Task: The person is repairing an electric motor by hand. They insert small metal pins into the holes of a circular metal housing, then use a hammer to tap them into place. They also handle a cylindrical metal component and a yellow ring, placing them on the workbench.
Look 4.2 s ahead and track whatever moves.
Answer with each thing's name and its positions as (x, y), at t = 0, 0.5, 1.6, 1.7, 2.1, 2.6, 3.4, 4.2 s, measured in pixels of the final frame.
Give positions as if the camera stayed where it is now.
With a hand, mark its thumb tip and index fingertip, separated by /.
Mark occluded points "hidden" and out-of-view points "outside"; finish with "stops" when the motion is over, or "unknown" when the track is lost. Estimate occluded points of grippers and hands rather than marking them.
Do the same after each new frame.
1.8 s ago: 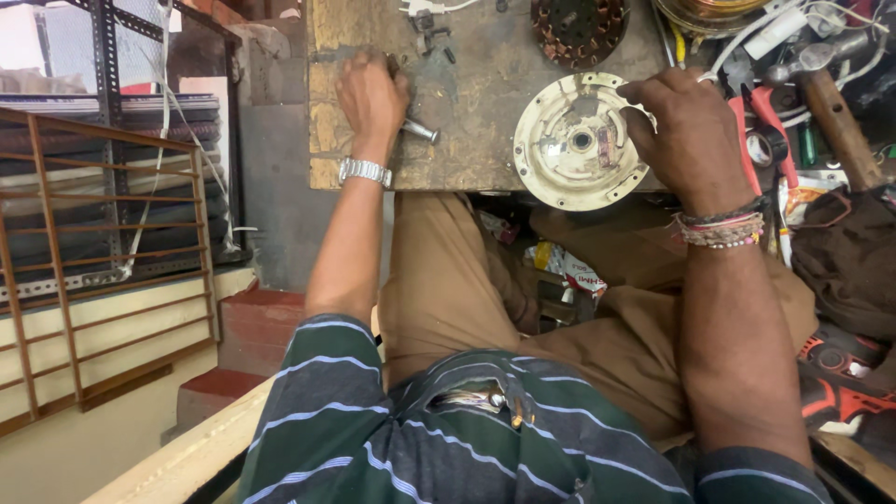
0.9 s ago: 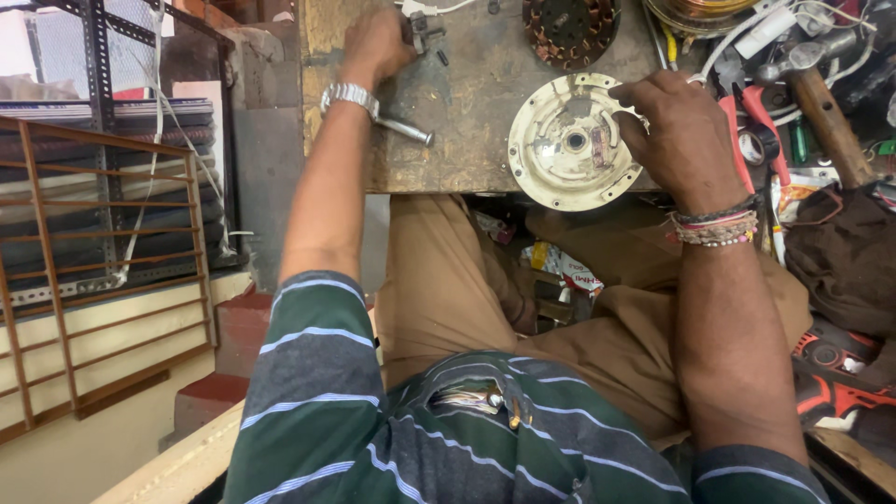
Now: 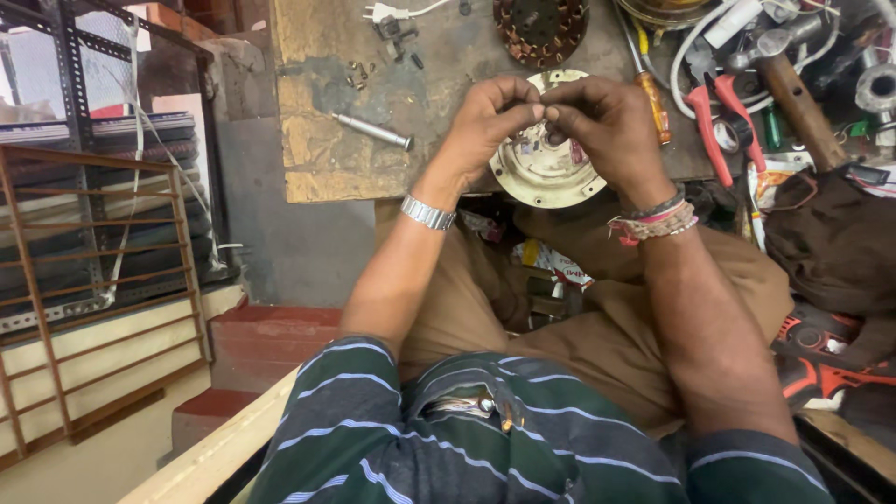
left hand: (541, 109)/(541, 106) (541, 101)/(547, 99) (525, 90)/(537, 94) (529, 92)/(539, 96) (515, 97)/(519, 90) (356, 77)/(353, 67) (526, 105)/(519, 57) (499, 122)/(504, 105)
right hand: (549, 110)/(545, 97) (571, 91)/(570, 79) (552, 101)/(556, 84) (552, 103)/(557, 86) (545, 126)/(551, 74) (574, 107)/(579, 68) (553, 112)/(551, 96) (646, 76)/(647, 62)

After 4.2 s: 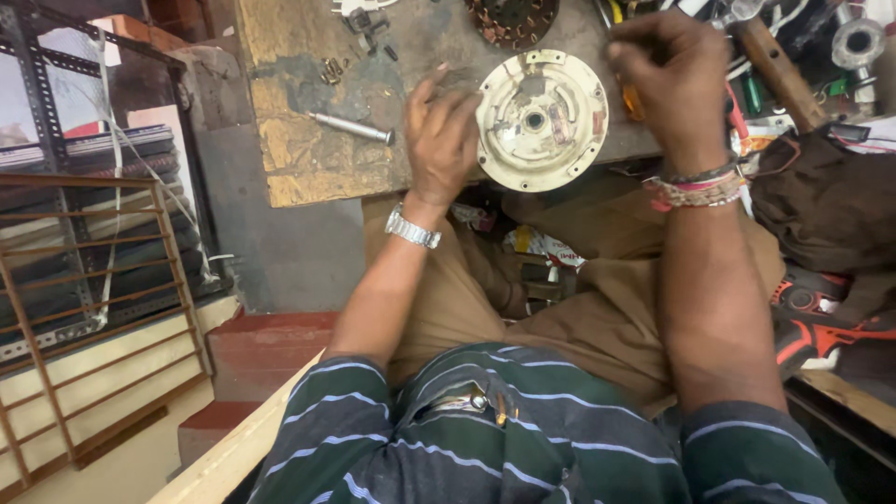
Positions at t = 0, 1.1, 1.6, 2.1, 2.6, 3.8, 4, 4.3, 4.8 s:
flanged metal cylinder: hidden hidden hidden hidden hidden hidden hidden (513, 217) (574, 202)
left hand: (474, 111)/(477, 94) (519, 195)/(516, 119) (513, 200)/(516, 130) (512, 204)/(518, 130) (513, 186)/(520, 107) (516, 167)/(506, 91) (503, 178)/(493, 101) (479, 174)/(458, 120) (518, 127)/(588, 151)
right hand: (615, 52)/(615, 38) (712, 151)/(722, 139) (510, 331)/(517, 328) (575, 260)/(579, 251) (572, 211)/(571, 211) (535, 228)/(542, 229) (520, 231)/(527, 231) (518, 214)/(523, 208) (575, 210)/(586, 159)

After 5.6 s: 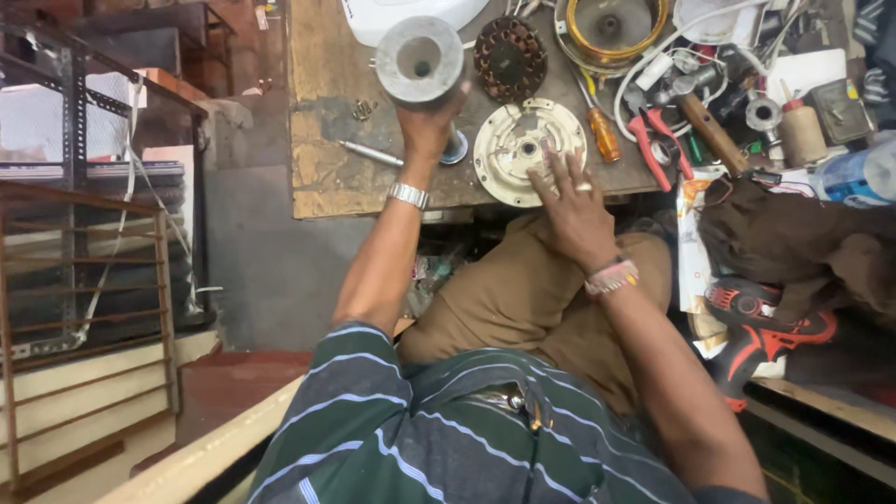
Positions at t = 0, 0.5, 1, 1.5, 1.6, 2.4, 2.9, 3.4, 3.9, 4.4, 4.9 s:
cream circular motor housing: (529, 151) (573, 133) (683, 42) (508, 104) (495, 108) (489, 119) stops
flanged metal cylinder: (424, 77) (502, 114) (492, 106) hidden hidden hidden hidden hidden hidden hidden hidden
steel punch: (371, 153) (371, 153) (371, 153) (371, 153) (371, 153) (315, 112) (255, 69) (473, 48) (496, 73) (490, 84) (493, 68)
wooden-handled hammer: (706, 125) (706, 125) (706, 125) (706, 125) (706, 125) (723, 86) (724, 84) (861, 25) (685, 57) (572, 97) (656, 60)
left hand: (469, 88)/(446, 67) (511, 127)/(497, 100) (515, 127)/(492, 88) (499, 143)/(483, 104) (497, 149)/(483, 110) (386, 165)/(393, 150) (294, 84)/(269, 73) (490, 82)/(473, 35) (499, 113)/(499, 54) (497, 112)/(498, 62) (495, 107)/(492, 50)
right hand: (542, 229)/(535, 171) (608, 162)/(600, 133) (743, 84)/(760, 46) (550, 169)/(532, 157) (540, 181)/(523, 167) (716, 141)/(716, 120) (740, 111)/(755, 102) (807, 91)/(840, 55) (688, 144)/(704, 61) (669, 170)/(660, 95) (671, 147)/(683, 63)

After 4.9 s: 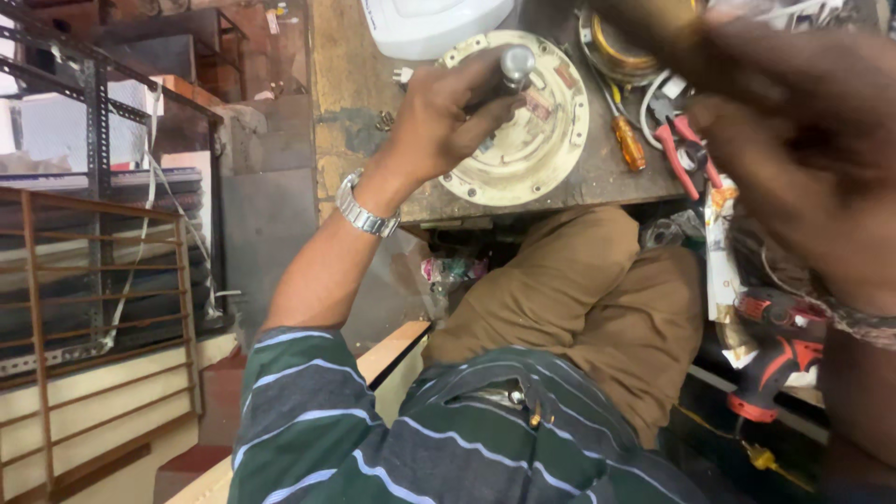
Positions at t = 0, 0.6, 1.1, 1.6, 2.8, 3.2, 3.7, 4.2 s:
cream circular motor housing: (507, 120) (507, 120) (507, 120) (507, 120) (496, 108) (565, 136) (639, 210) (620, 204)
steel punch: (514, 70) (510, 64) (510, 76) (512, 71) (391, 137) (442, 167) (546, 298) (507, 270)
wooden-handled hammer: (672, 35) (663, 34) (588, 53) (603, 23) (649, 106) (699, 130) (790, 136) (763, 136)
left hand: (515, 102)/(516, 47) (516, 95)/(514, 49) (517, 99)/(515, 55) (512, 106)/(510, 70) (420, 121)/(412, 128) (478, 188)/(472, 168) (545, 271)/(562, 258) (520, 247)/(520, 227)
right hand: (683, 127)/(696, 45) (675, 129)/(676, 56) (663, 142)/(659, 74) (673, 135)/(680, 60) (600, 148)/(602, 119) (652, 168)/(653, 144) (731, 159)/(717, 138) (735, 158)/(698, 150)

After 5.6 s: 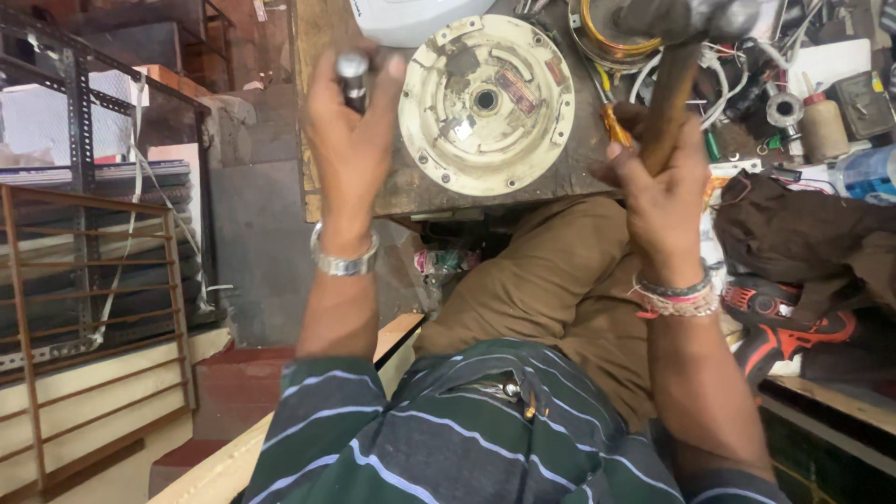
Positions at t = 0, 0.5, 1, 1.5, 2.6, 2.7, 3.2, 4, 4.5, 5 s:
cream circular motor housing: (486, 105) (535, 111) (579, 177) (561, 143) (575, 143) stops
steel punch: (354, 78) (411, 164) (499, 189) (507, 174) (570, 107) (567, 105) (587, 117) (577, 115) stops
wooden-handled hammer: (671, 91) (674, 123) (678, 172) (617, 141) (648, 159) (656, 153) (674, 123) (634, 121) (664, 116) (674, 112)
left hand: (396, 69)/(383, 64) (461, 169)/(447, 138) (528, 190)/(521, 189) (523, 177)/(512, 172) (584, 118)/(584, 98) (583, 118)/(585, 98) (591, 132)/(594, 113) (583, 134)/(587, 114) stops
right hand: (615, 147)/(644, 113) (618, 197)/(644, 152) (636, 212)/(649, 194) (592, 185)/(616, 178) (611, 186)/(632, 184) (620, 182)/(638, 183) (651, 166)/(678, 139) (630, 170)/(654, 135) (648, 164)/(675, 127) (637, 159)/(663, 125)

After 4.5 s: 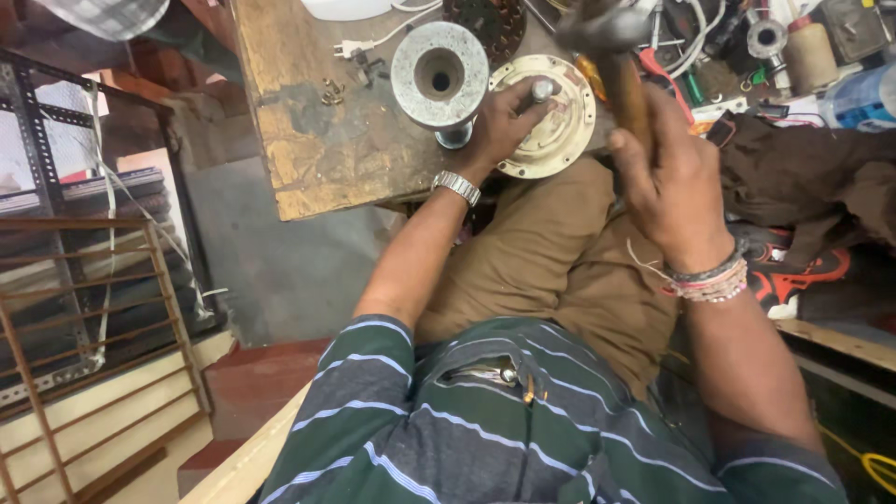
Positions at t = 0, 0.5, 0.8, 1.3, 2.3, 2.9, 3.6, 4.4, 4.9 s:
cream circular motor housing: (543, 119) (543, 119) (543, 119) (543, 119) (543, 119) (543, 119) (545, 100) (657, 89) (691, 97)
steel punch: (540, 92) (541, 88) (544, 84) (545, 85) (549, 88) (730, 69) (767, 80) (767, 80) hidden
wooden-handled hammer: (623, 84) (634, 77) (603, 81) (578, 111) (715, 63) (715, 63) (715, 63) hidden hidden
left hand: (551, 104)/(551, 82) (552, 103)/(552, 83) (555, 103)/(553, 83) (548, 104)/(548, 75) (561, 101)/(555, 80) (515, 178)/(521, 153) (521, 158)/(525, 137) (519, 167)/(506, 137) (530, 146)/(523, 114)
right hand: (615, 135)/(642, 90) (604, 130)/(629, 89) (595, 132)/(621, 90) (575, 146)/(592, 119) (607, 129)/(620, 111) (708, 102)/(727, 77) (684, 134)/(686, 114) (690, 141)/(695, 110) (713, 150)/(724, 124)

